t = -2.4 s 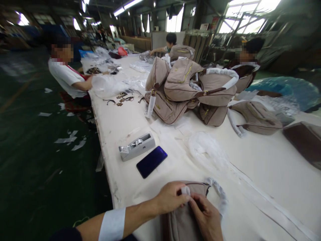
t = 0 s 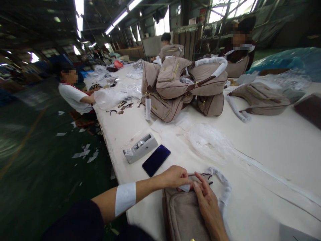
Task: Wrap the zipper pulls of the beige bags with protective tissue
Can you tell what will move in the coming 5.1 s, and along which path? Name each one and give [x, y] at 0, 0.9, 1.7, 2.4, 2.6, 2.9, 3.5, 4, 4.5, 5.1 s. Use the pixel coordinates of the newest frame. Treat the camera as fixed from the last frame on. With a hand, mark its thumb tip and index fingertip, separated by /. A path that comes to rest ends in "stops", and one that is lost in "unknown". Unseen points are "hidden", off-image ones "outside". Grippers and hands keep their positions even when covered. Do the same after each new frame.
beige shoulder bag: [189, 214] [187, 211] [185, 210] [186, 214] [186, 215] [187, 217] [189, 220] [187, 220] outside outside
white tissue piece: [185, 187] [183, 182] [180, 181] [182, 187] [181, 186] [180, 190] [184, 191] [179, 189] [187, 193] [187, 191]
left hand: [189, 181]/[188, 184] [186, 180]/[183, 182] [180, 185]/[182, 184] [181, 187]/[184, 186] [181, 188]/[183, 188] [184, 185]/[182, 190] [183, 195]/[181, 195] [184, 187]/[182, 197] [189, 192]/[181, 196] [189, 192]/[181, 196]
right hand: [194, 183]/[196, 173] [185, 184]/[184, 185] [183, 183]/[184, 187] [185, 196]/[181, 195] [187, 196]/[182, 195] [188, 196]/[182, 195] [186, 194]/[183, 196] [187, 192]/[184, 196] outside outside

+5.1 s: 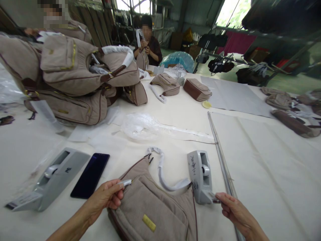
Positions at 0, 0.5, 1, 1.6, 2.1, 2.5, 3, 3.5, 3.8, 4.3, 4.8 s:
beige shoulder bag: [153, 209] [151, 208] [138, 203] [128, 200] [128, 204] [133, 206] [146, 205] [150, 208] [151, 204] stops
strip of clear tape: [213, 196] [210, 205] [142, 183] [130, 183] [129, 186] [129, 187] [130, 187] [136, 192] [132, 185] [131, 182] hidden
left hand: [126, 182]/[123, 190] [125, 182]/[122, 190] [125, 185]/[126, 190] [125, 185]/[128, 190] [127, 179]/[126, 188] [127, 182]/[124, 189] [131, 182]/[126, 185] [131, 179]/[127, 183] [130, 178]/[127, 183] [132, 179]/[128, 182] [131, 177]/[127, 188]
right hand: [217, 195]/[219, 201] [210, 210]/[216, 218] [143, 185]/[150, 193] [127, 181]/[136, 189] [126, 183]/[133, 189] [126, 189]/[135, 193] [130, 184]/[128, 193] [138, 197]/[138, 199] [128, 187]/[134, 188] [125, 180]/[128, 190] [127, 180]/[128, 189]

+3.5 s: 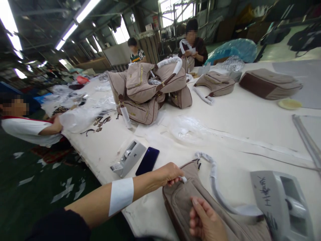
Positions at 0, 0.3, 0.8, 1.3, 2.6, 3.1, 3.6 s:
beige shoulder bag: [206, 216] [206, 212] [206, 211] [205, 212] [188, 200] [187, 201] [195, 204]
white tissue piece: [184, 179] [183, 179] [182, 179] [182, 177] [174, 177] [172, 177] [176, 174]
strip of clear tape: [189, 191] [184, 183] [182, 180] hidden hidden hidden hidden
left hand: [183, 177]/[180, 180] [182, 176]/[180, 180] [183, 178]/[181, 179] [183, 175]/[180, 184] [178, 171]/[175, 179] [172, 165]/[173, 182] [179, 177]/[179, 177]
right hand: [193, 198]/[190, 200] [183, 183]/[185, 186] [177, 176]/[179, 186] [179, 177]/[179, 186] [180, 177]/[178, 179] unknown

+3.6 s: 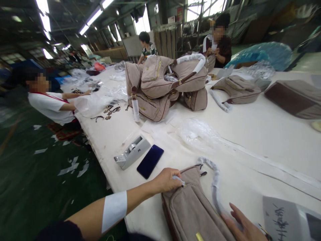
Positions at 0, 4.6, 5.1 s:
beige shoulder bag: [195, 216] [225, 204] [228, 209]
white tissue piece: hidden [242, 218] [265, 225]
left hand: [182, 184]/[182, 184] [245, 220]/[241, 222] [263, 224]/[266, 226]

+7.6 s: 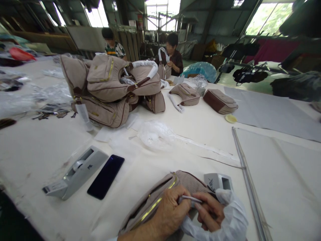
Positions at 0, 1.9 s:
white tissue piece: [191, 199] [187, 205]
left hand: [188, 202]/[190, 209] [193, 207]/[185, 210]

